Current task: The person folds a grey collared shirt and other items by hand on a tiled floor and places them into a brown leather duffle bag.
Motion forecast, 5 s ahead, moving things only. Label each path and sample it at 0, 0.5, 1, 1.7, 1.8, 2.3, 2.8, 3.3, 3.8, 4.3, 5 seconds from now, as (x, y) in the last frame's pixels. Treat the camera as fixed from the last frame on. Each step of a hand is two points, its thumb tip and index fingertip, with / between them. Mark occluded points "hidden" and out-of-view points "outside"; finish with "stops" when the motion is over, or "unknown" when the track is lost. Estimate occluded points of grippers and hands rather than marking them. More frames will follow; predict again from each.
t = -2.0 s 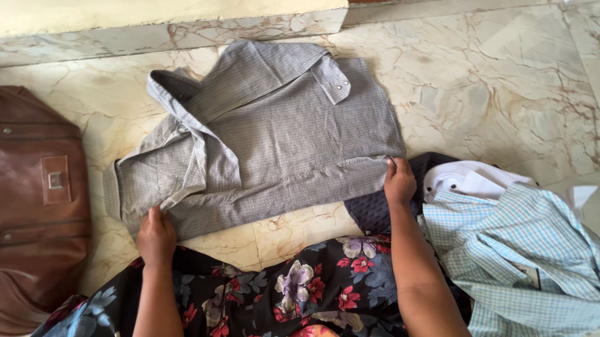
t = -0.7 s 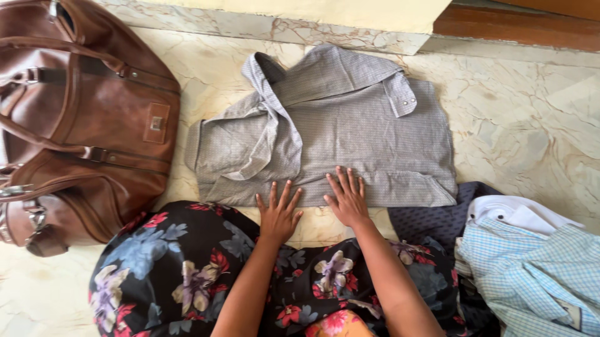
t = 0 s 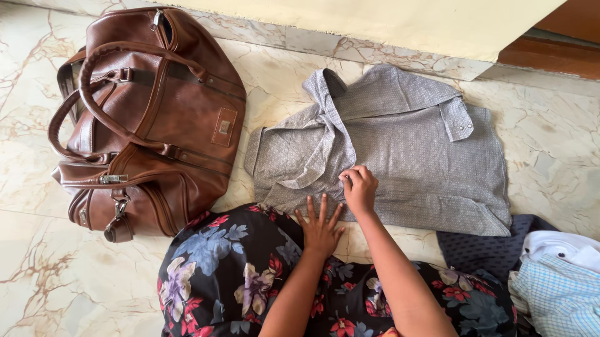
left hand: (344, 227)/(342, 203) (278, 202)/(269, 183) (273, 193)/(269, 185) (307, 202)/(309, 185) (324, 215)/(327, 194) (326, 218)/(330, 195) (335, 226)/(342, 203) (386, 232)/(384, 207) (349, 231)/(356, 207) (334, 223)/(334, 198) (338, 231)/(337, 202)
right hand: (339, 176)/(343, 177) (336, 176)/(346, 175) (343, 175)/(352, 178) (326, 214)/(335, 196) (333, 217)/(343, 195) (504, 226)/(528, 219) (505, 225)/(515, 231) (414, 208)/(429, 198) (478, 214)/(505, 207) (381, 149)/(377, 144) (395, 96)/(393, 98)

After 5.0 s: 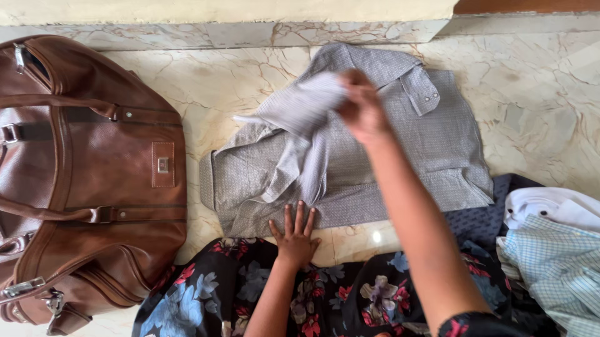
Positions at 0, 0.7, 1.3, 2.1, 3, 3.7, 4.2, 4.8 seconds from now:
left hand: (320, 239)/(312, 209) (318, 242)/(305, 220) (265, 208)/(262, 215) (262, 214)/(259, 212) (270, 220)/(263, 232) (324, 159)/(319, 158) (309, 168)/(304, 161) (245, 226)/(257, 204)
right hand: (349, 93)/(347, 93) (458, 180)/(442, 174) (467, 173)/(460, 169) (447, 175)/(444, 174) (471, 180)/(467, 177) (468, 188)/(472, 185) (463, 191)/(473, 188) (350, 165)/(346, 162)

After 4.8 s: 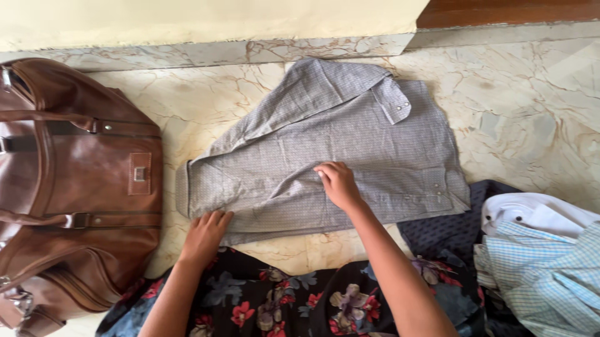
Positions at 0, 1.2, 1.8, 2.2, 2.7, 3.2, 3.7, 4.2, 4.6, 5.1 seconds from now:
grey collared shirt: (323, 159) (314, 159) (318, 162) (321, 165) (327, 127) (320, 159) (323, 164) (324, 167) (326, 168) (339, 165)
left hand: (218, 232)/(230, 211) (208, 240)/(211, 231) (274, 221)/(272, 196) (276, 214)/(265, 192) (311, 211)/(310, 190) (280, 222)/(279, 197) (290, 229)/(287, 204) (280, 230)/(279, 209) (282, 160)/(280, 156) (221, 126)/(243, 126)
right hand: (320, 172)/(316, 169) (305, 164)/(306, 157) (293, 207)/(305, 182) (382, 183)/(402, 168) (323, 213)/(340, 190) (340, 188)/(359, 169) (331, 195)/(347, 173) (334, 193)/(352, 174) (382, 111)/(398, 100) (347, 117)/(338, 111)

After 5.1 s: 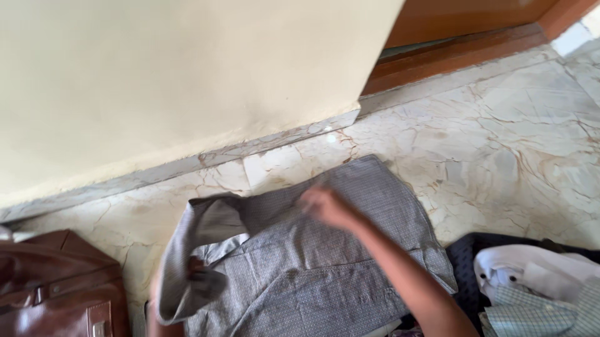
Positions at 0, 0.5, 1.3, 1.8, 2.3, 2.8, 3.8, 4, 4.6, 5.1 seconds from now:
grey collared shirt: (314, 262) (286, 274) (291, 291) (291, 283) (289, 287) (293, 287) (288, 293) (289, 293) (293, 312) outside
left hand: (179, 253)/(204, 241) (113, 307)/(117, 271) (187, 287)/(194, 286) (196, 279)/(194, 286) (147, 285)/(143, 290) (169, 273)/(162, 264) (191, 304)/(165, 285) (202, 317)/(179, 299) outside outside
right hand: (310, 209)/(300, 205) (370, 174)/(368, 168) (407, 206)/(404, 203) (393, 213)/(392, 194) (394, 215)/(396, 189) (389, 203)/(392, 191) (390, 209)/(393, 198) (389, 218)/(396, 206) outside outside

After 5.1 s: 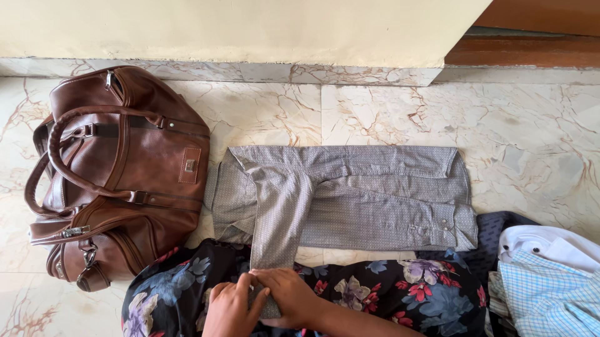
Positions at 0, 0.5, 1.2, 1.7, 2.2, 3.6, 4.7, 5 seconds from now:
grey collared shirt: (339, 198) (344, 194) (340, 194) (340, 194) (343, 193) (343, 186) (337, 188) (336, 190)
left hand: (265, 292)/(253, 281) (237, 209)/(244, 211) (249, 178)/(245, 162) (250, 169)/(246, 168) (250, 164)/(246, 166) (246, 166)/(246, 167) (247, 159)/(244, 160) (252, 162)/(247, 154)
right hand: (264, 314)/(254, 278) (324, 223)/(303, 216) (362, 206)/(357, 206) (403, 175)/(407, 173) (406, 152)/(435, 150) (425, 293)/(411, 252) (462, 159)/(464, 158) (450, 169)/(457, 175)

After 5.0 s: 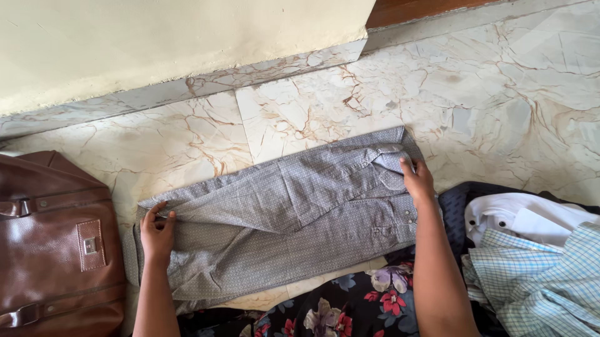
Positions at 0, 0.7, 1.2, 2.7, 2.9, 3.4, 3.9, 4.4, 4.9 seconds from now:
grey collared shirt: (283, 217) (280, 218) (288, 215) (286, 219) (291, 222) (288, 220) (212, 248) (212, 243) (210, 240)
left hand: (175, 214)/(166, 205) (176, 216)/(170, 204) (213, 209)/(196, 199) (192, 203)/(175, 187) (248, 223)/(231, 204) (310, 254)/(297, 229) (226, 225)/(239, 202) (185, 250)/(207, 225) (145, 237)/(170, 210)
right hand: (401, 159)/(409, 161) (407, 157)/(410, 145) (373, 159)/(382, 140) (386, 146)/(417, 127) (403, 175)/(441, 168) (403, 176)/(409, 171) (221, 240)/(233, 222) (232, 305)/(232, 278) (261, 301)/(264, 257)

